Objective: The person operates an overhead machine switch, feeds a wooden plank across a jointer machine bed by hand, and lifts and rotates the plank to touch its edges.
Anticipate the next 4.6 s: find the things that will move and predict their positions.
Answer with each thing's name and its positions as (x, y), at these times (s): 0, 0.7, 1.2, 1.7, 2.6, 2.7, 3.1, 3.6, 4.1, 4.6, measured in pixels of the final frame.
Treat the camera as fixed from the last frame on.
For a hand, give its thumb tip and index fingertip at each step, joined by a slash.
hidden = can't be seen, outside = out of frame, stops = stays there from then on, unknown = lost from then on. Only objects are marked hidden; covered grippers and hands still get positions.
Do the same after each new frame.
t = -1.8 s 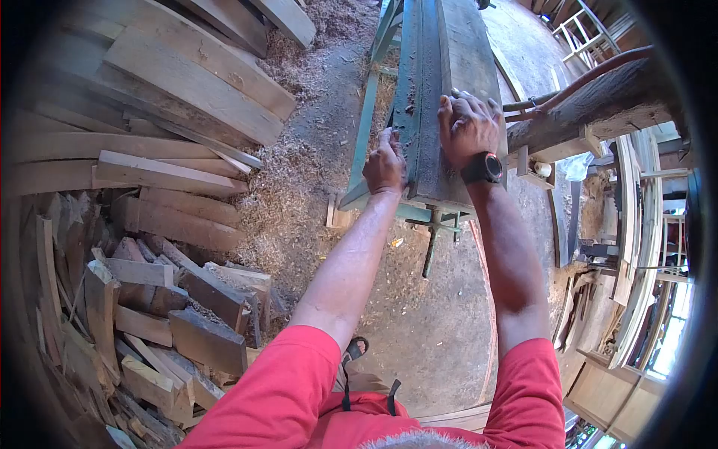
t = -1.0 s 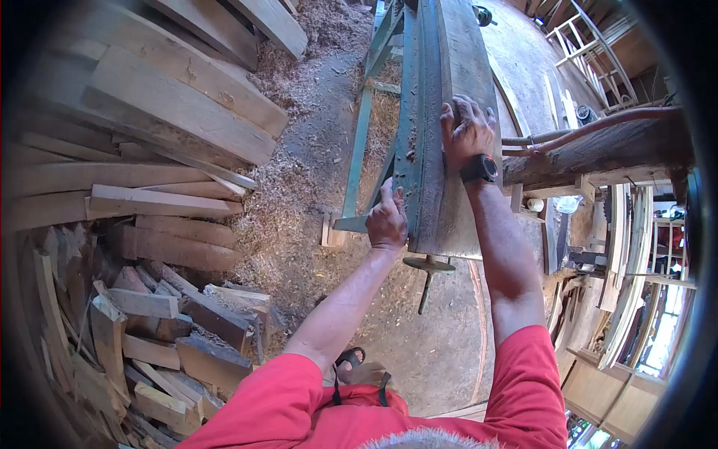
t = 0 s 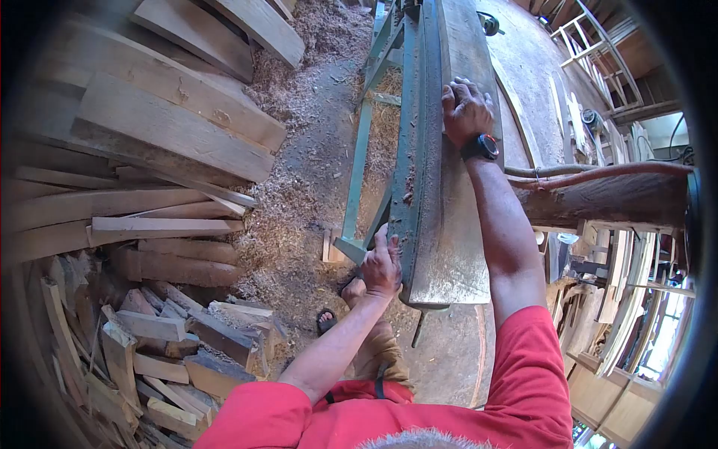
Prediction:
long wooden plank: (466, 47) (461, 27) (461, 15) (465, 11) outside outside outside outside outside outside
left hand: (393, 236)/(384, 222) (389, 236)/(378, 220) (403, 126)/(396, 133) (403, 132)/(399, 148) (410, 65)/(406, 78) (411, 67)/(406, 80) (408, 70)/(402, 82) (409, 68)/(404, 80) stops
right hand: (445, 89)/(451, 83) (453, 55)/(454, 48) (453, 37)/(452, 34) (453, 35)/(453, 31) (449, 9)/(449, 9) (450, 9)/(449, 8) (444, 0)/outside outside outside outside

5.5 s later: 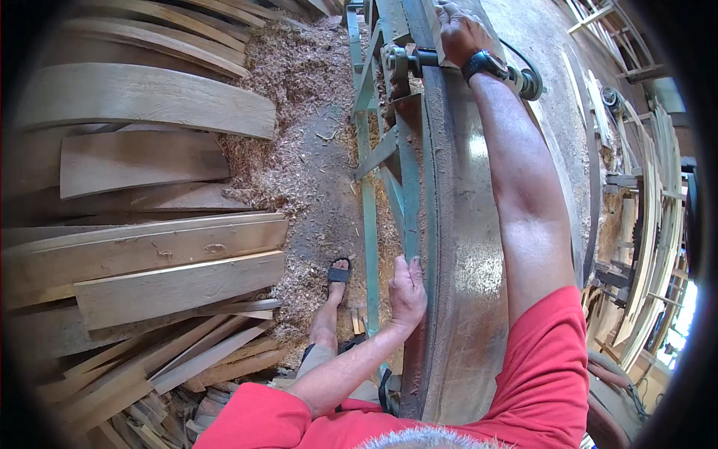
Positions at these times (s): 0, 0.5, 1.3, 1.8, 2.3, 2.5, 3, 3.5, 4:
long wooden plank: (451, 4) outside outside outside (478, 98) (531, 242) (512, 408) hidden hidden
left hand: (415, 259)/(414, 263) (415, 259)/(413, 262) (414, 257)/(410, 263) (418, 254)/(410, 261) (401, 237)/(402, 233) (383, 352)/(404, 337) (420, 447)/(420, 420) outside unknown
right hand: (450, 14)/(446, 3) (449, 1)/outside outside outside/(452, 12) (475, 311)/(487, 280) (444, 408)/(469, 376) outside/(458, 443) outside unknown

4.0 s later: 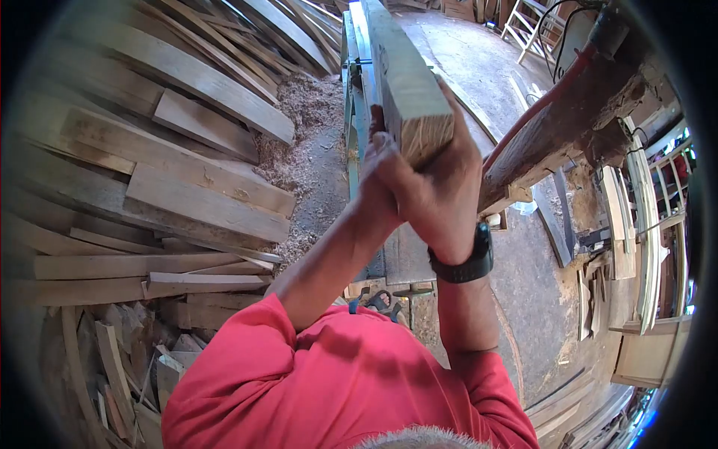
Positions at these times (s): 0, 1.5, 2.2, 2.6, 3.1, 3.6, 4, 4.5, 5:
long wooden plank: (395, 51) (389, 70) (362, 185) (367, 262) (377, 272) (380, 271) (375, 276) (386, 263) (396, 253)
right hand: (387, 150)/(429, 86) (367, 159)/(459, 90) (309, 342)/(345, 295) (347, 392)/(383, 340) (361, 415)/(397, 376) (365, 416)/(402, 374) (365, 425)/(396, 384) (395, 394)/(400, 377) (412, 384)/(418, 370)

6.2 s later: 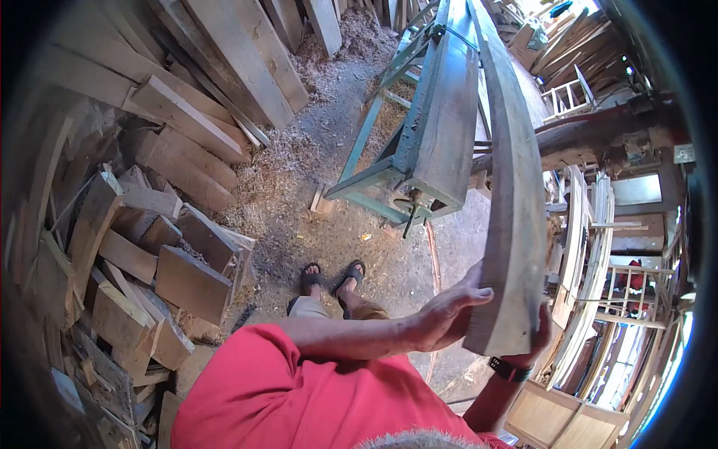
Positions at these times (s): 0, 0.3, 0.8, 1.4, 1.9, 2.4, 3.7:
long wooden plank: (514, 152) (551, 163) (556, 142) (434, 193) (444, 196) (431, 230) (442, 186)
left hand: (492, 292)/(501, 258) (536, 313)/(547, 246) (555, 301)/(560, 248) (433, 292)/(419, 264) (398, 319)/(400, 294) (395, 302)/(391, 291) (417, 236)/(408, 235)
right hand: (548, 308)/(528, 288) (597, 310)/(577, 282) (610, 316)/(610, 289) (472, 284)/(473, 275) (426, 311)/(416, 298) (375, 380)/(385, 362) (389, 389)/(386, 386)

